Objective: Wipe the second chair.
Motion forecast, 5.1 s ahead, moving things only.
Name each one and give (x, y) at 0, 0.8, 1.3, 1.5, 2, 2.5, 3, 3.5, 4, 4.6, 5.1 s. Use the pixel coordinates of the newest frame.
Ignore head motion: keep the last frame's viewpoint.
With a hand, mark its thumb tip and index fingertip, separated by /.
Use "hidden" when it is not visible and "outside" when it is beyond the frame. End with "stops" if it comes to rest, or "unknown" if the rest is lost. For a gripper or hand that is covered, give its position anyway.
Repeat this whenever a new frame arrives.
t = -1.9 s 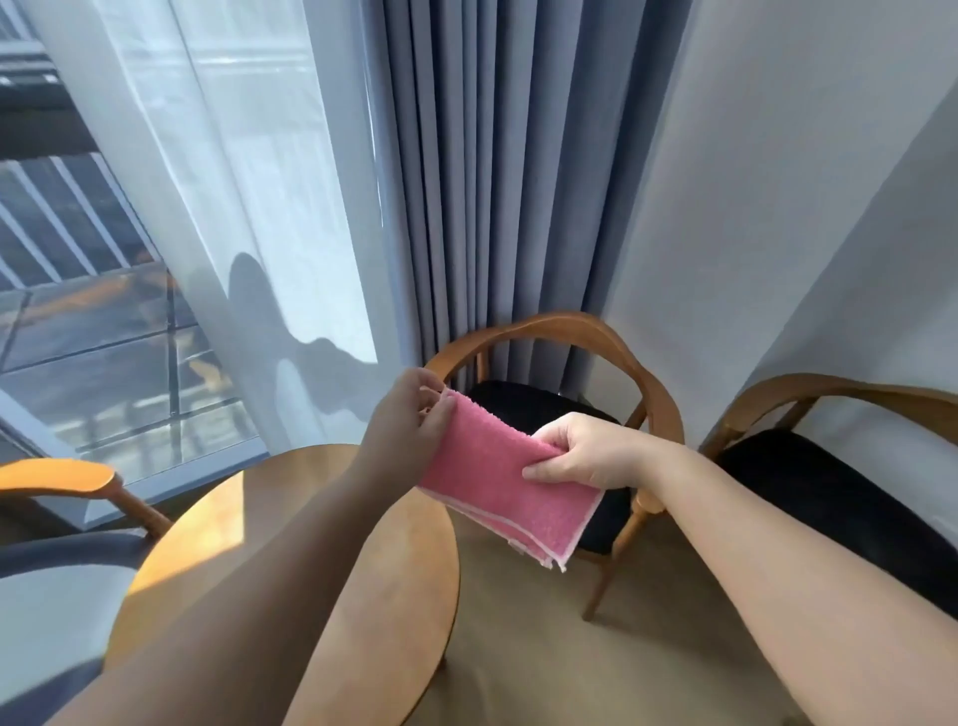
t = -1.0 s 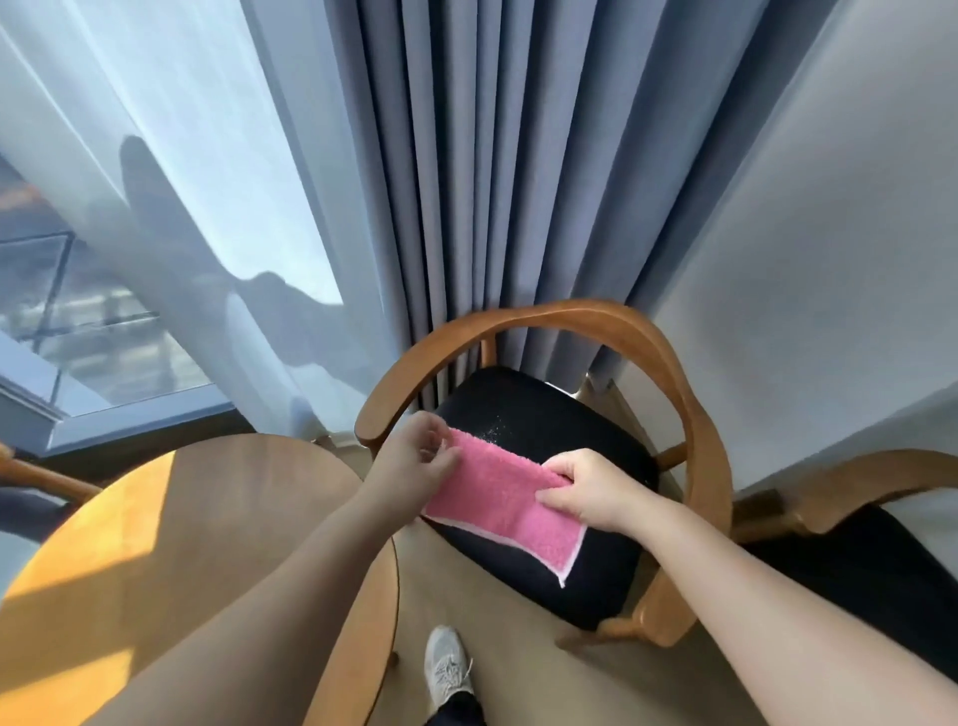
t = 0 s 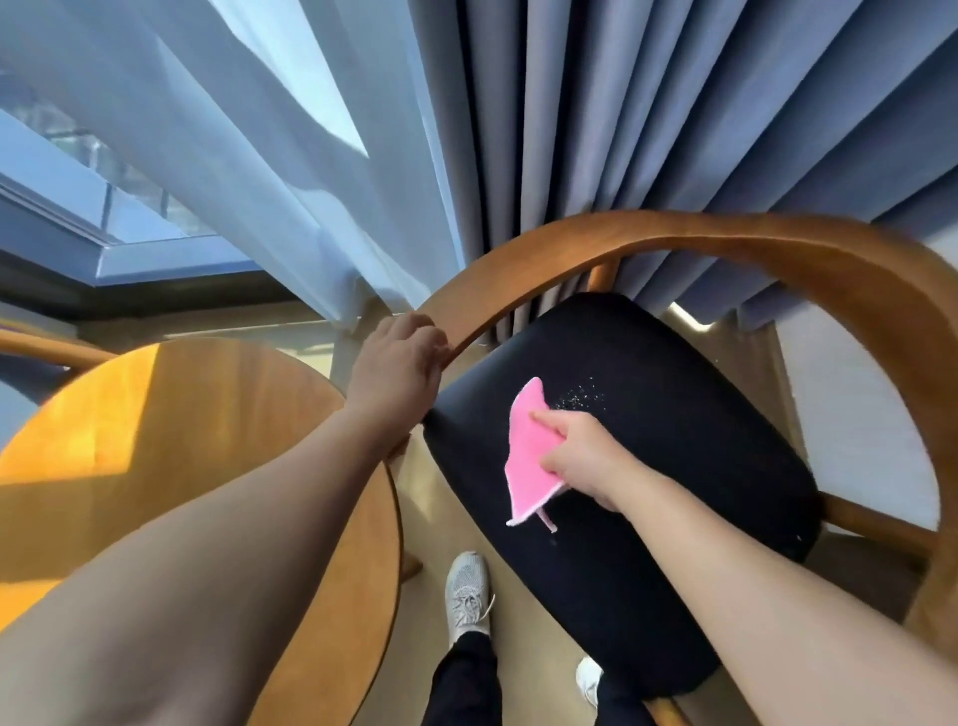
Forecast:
pink cleaning cloth: (531, 452) (472, 414) (487, 371) (491, 365) (476, 445) (534, 381) (566, 325) (516, 435) (606, 356) (652, 351) (599, 414)
left hand: (440, 350)/(442, 342) (458, 331)/(466, 297) (459, 331)/(473, 296) (459, 331)/(473, 297) (454, 343)/(474, 301) (456, 337)/(473, 298) (465, 334)/(484, 301) (505, 310)/(535, 273) (510, 309)/(541, 268) (510, 315)/(541, 274) (507, 324)/(531, 325)
right hand: (553, 460)/(528, 403) (447, 421)/(466, 384) (474, 349)/(491, 354) (472, 358)/(483, 362) (454, 462)/(463, 425) (512, 384)/(520, 346) (543, 323)/(562, 296) (489, 438)/(512, 404) (584, 346)/(613, 321) (632, 337)/(663, 327) (571, 411)/(607, 389)

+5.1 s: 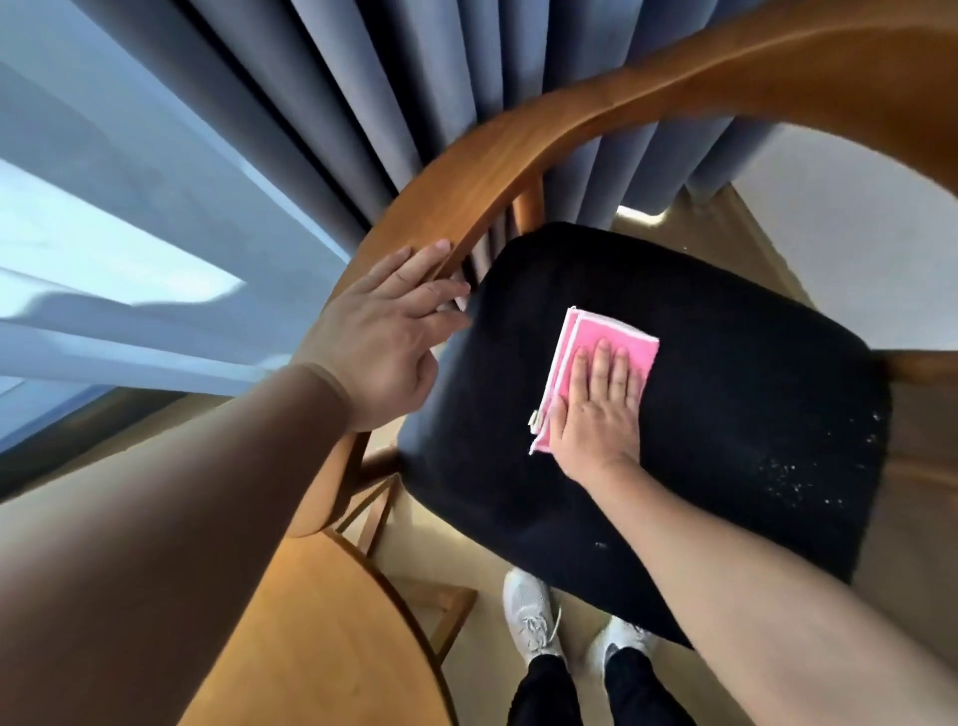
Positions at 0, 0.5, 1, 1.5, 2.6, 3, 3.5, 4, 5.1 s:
pink cleaning cloth: (594, 383) (564, 500) (570, 485) (673, 300) (640, 543) (707, 445) (745, 336) (733, 566) (793, 358)
left hand: (428, 343)/(463, 325) (430, 341)/(461, 325) (432, 341)/(464, 325) (434, 352)/(465, 350) (549, 483)/(587, 434) (539, 504)/(579, 439) (535, 505)/(577, 441) (532, 501)/(576, 440) (595, 520)/(634, 475)
right hand: (560, 393)/(591, 348) (530, 497)/(551, 452) (539, 470)/(554, 429) (654, 268)/(670, 246) (611, 529)/(633, 481) (684, 431)/(698, 382) (740, 304)/(747, 272) (711, 538)/(744, 501) (798, 317)/(804, 302)

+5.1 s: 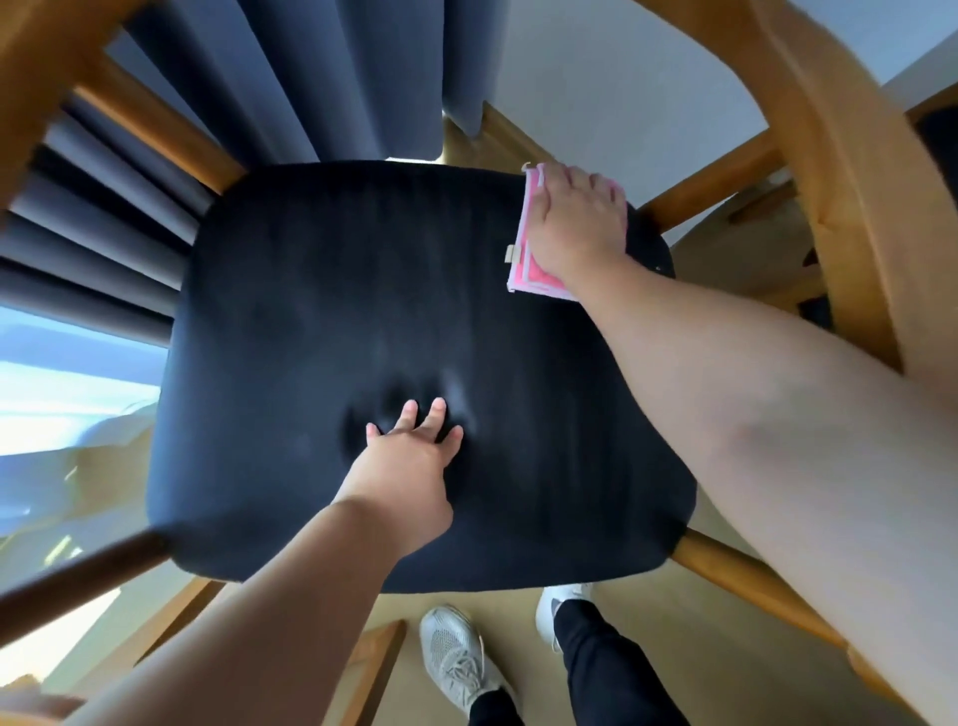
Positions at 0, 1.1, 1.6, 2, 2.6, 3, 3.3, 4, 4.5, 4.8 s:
pink cleaning cloth: (566, 232) (642, 496) (592, 573) outside hidden hidden hidden outside outside outside
left hand: (422, 489)/(458, 419) (418, 486)/(458, 416) (384, 586)/(418, 496) outside unknown
right hand: (546, 183)/(554, 171) (642, 479)/(687, 449) (616, 569)/(612, 521) (677, 641)/(633, 724) unknown

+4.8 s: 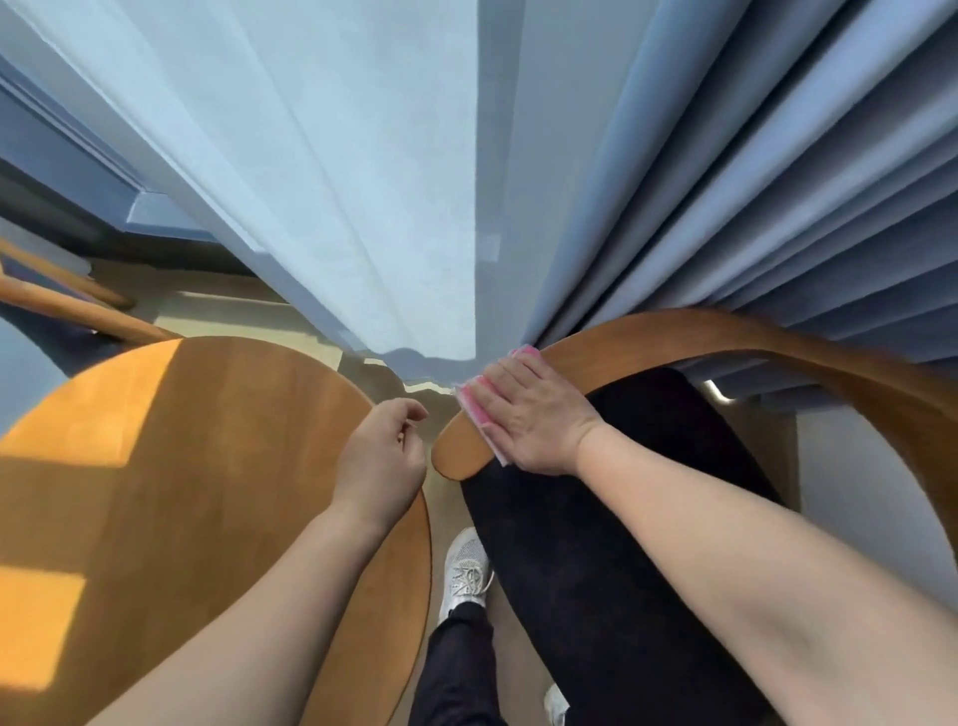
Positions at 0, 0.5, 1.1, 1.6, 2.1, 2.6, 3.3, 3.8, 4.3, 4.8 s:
pink cleaning cloth: (503, 401) (579, 355) (615, 340) (726, 333) (729, 335) (803, 350) outside outside outside outside
left hand: (410, 426)/(428, 413) (491, 413)/(504, 396) (559, 390)/(556, 367) (566, 401)/(571, 375) (641, 376)/(680, 330) (633, 377)/(680, 325) (640, 387)/(670, 329) (853, 427)/(940, 376) (848, 435)/(946, 380) (842, 456)/(941, 392)
right hand: (481, 423)/(473, 382) (561, 362)/(553, 325) (610, 349)/(602, 310) (720, 327)/(725, 302) (721, 343)/(725, 289) (788, 364)/(807, 316) (940, 435)/outside (947, 440)/outside outside outside

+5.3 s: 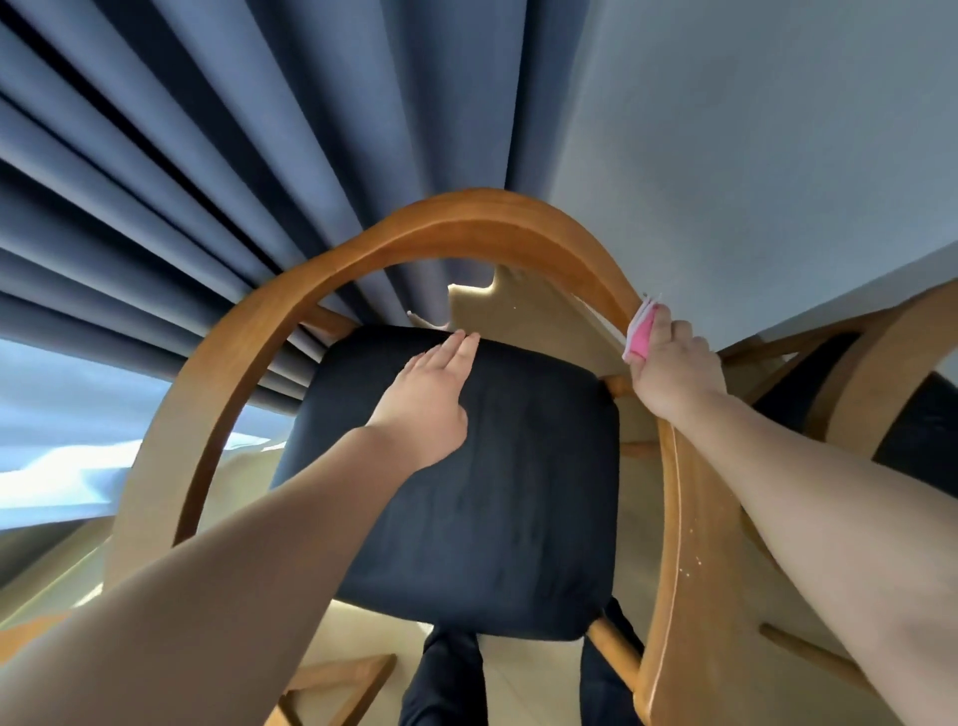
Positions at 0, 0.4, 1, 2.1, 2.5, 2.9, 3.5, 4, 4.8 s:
pink cleaning cloth: (645, 329) (675, 381) (696, 561) outside outside (386, 674) (408, 311) (435, 252) (481, 256)
left hand: (451, 399)/(470, 324) (477, 520)/(492, 440) outside/(458, 697) outside outside (325, 706)/(334, 687) (286, 402)/(239, 345) (301, 400)/(240, 348) (309, 401)/(241, 342)
right hand: (630, 355)/(664, 304) (643, 402)/(698, 353) (654, 590)/(718, 540) outside outside (423, 667)/(373, 621) (437, 315)/(408, 318) (467, 265)/(415, 262) (517, 272)/(462, 260)

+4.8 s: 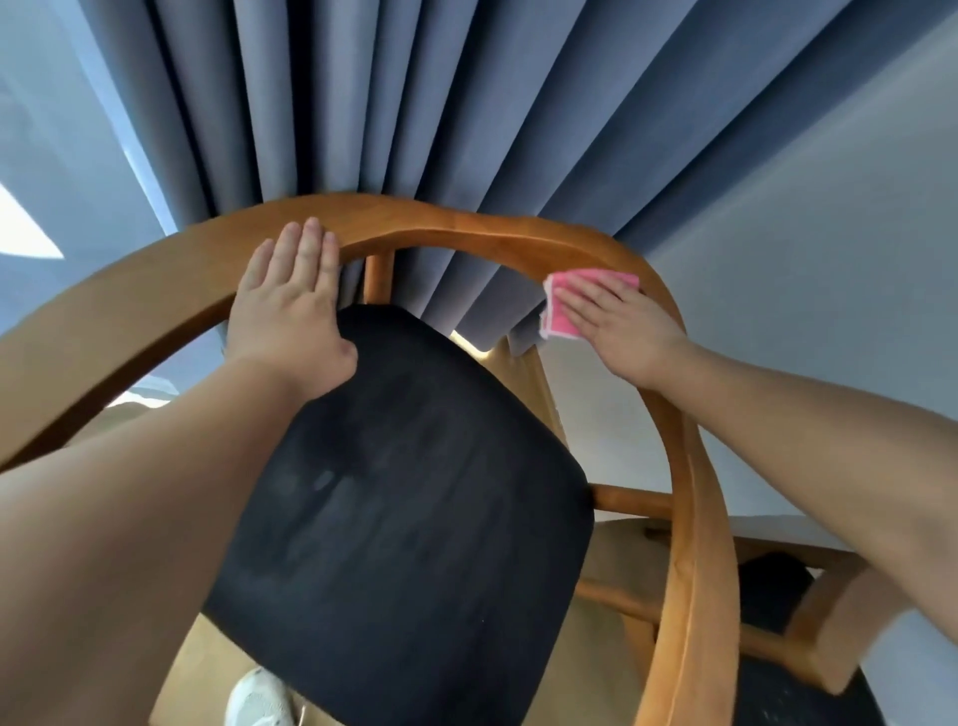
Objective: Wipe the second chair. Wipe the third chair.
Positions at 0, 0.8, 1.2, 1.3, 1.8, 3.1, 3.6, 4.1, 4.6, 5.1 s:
pink cleaning cloth: (581, 301) (655, 468) (595, 458) (702, 528) hidden outside outside outside (752, 670) (710, 653)
left hand: (345, 332)/(325, 225) (328, 340)/(331, 236) (474, 427)/(522, 310) (695, 607)/(752, 398) unknown
right hand: (603, 334)/(562, 294) (652, 504)/(648, 491) (638, 448)/(593, 430) (740, 494)/(661, 452) unknown

